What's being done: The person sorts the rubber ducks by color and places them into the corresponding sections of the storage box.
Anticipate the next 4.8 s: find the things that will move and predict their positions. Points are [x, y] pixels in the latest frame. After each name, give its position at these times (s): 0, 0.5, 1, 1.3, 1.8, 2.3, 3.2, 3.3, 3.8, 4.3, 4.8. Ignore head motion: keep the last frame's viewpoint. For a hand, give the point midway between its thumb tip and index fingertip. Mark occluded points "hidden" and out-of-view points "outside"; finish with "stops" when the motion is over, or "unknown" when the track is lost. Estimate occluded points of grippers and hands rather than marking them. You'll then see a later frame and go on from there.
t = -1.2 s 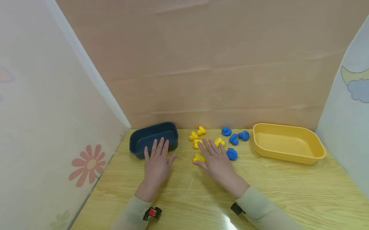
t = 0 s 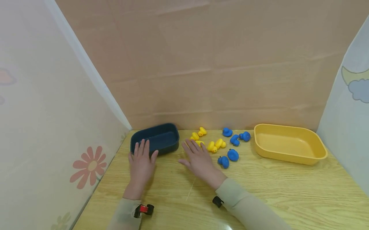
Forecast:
dark blue plastic tray: [155, 140] [155, 140] [155, 140] [155, 140] [155, 140] [155, 139] [161, 137] stops
left hand: [154, 147] [146, 147] [139, 146] [138, 147] [135, 146] [135, 144] [141, 140] stops

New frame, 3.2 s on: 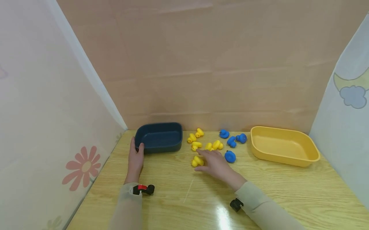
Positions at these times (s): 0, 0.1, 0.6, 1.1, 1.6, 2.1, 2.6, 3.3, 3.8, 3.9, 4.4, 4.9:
yellow rubber duck: [197, 162] [197, 162] [197, 162] [196, 162] [196, 161] [190, 150] [181, 142] [176, 141] [175, 143] [169, 146] stops
right hand: [198, 161] [198, 162] [198, 163] [198, 164] [198, 163] [192, 151] [183, 143] [178, 142] [179, 141] [180, 140] [191, 138] [198, 141]

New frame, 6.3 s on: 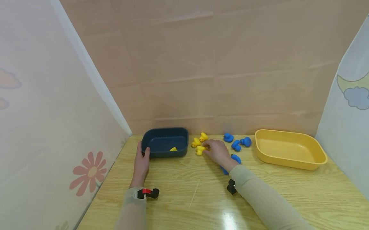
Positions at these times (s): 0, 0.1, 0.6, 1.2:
yellow rubber duck: [201, 150] [201, 150] [199, 148] [193, 142]
right hand: [206, 150] [206, 150] [205, 148] [199, 144]

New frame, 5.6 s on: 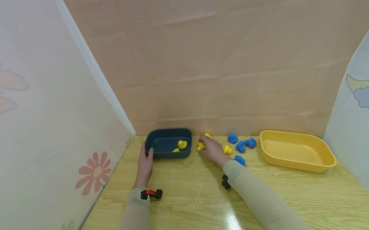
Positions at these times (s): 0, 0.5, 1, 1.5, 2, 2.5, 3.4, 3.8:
yellow rubber duck: [201, 146] [201, 147] [203, 144] [199, 139] [190, 139] [184, 139] [177, 146] [177, 146]
right hand: [201, 148] [202, 148] [204, 145] [200, 141] [190, 141] [185, 141] [193, 136] [204, 132]

